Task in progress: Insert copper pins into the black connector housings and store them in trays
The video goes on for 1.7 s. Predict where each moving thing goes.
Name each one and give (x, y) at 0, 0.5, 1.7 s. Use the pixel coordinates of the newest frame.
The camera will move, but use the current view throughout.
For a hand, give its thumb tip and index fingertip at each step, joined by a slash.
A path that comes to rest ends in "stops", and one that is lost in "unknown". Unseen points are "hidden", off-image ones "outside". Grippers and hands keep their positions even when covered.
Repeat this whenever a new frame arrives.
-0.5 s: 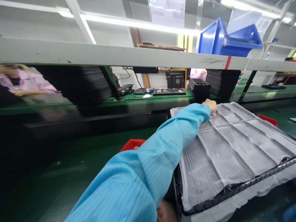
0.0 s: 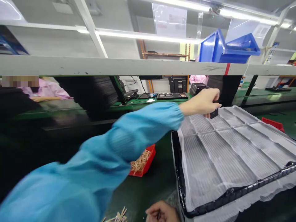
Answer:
black connector housing: (214, 112) (115, 200) (120, 203)
thin metal pin tool: (159, 215) (136, 203) hidden
left hand: (221, 107)/(218, 105) (114, 187)/(109, 198) (120, 205)/(130, 200)
right hand: (160, 205)/(160, 189) (140, 201)/(134, 197) (131, 200)/(120, 191)

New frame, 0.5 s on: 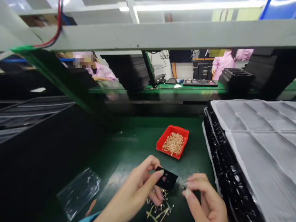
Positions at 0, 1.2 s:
left hand: (166, 168)/(159, 173) (168, 182)/(175, 181)
right hand: (188, 188)/(183, 182) (177, 181)/(168, 171)

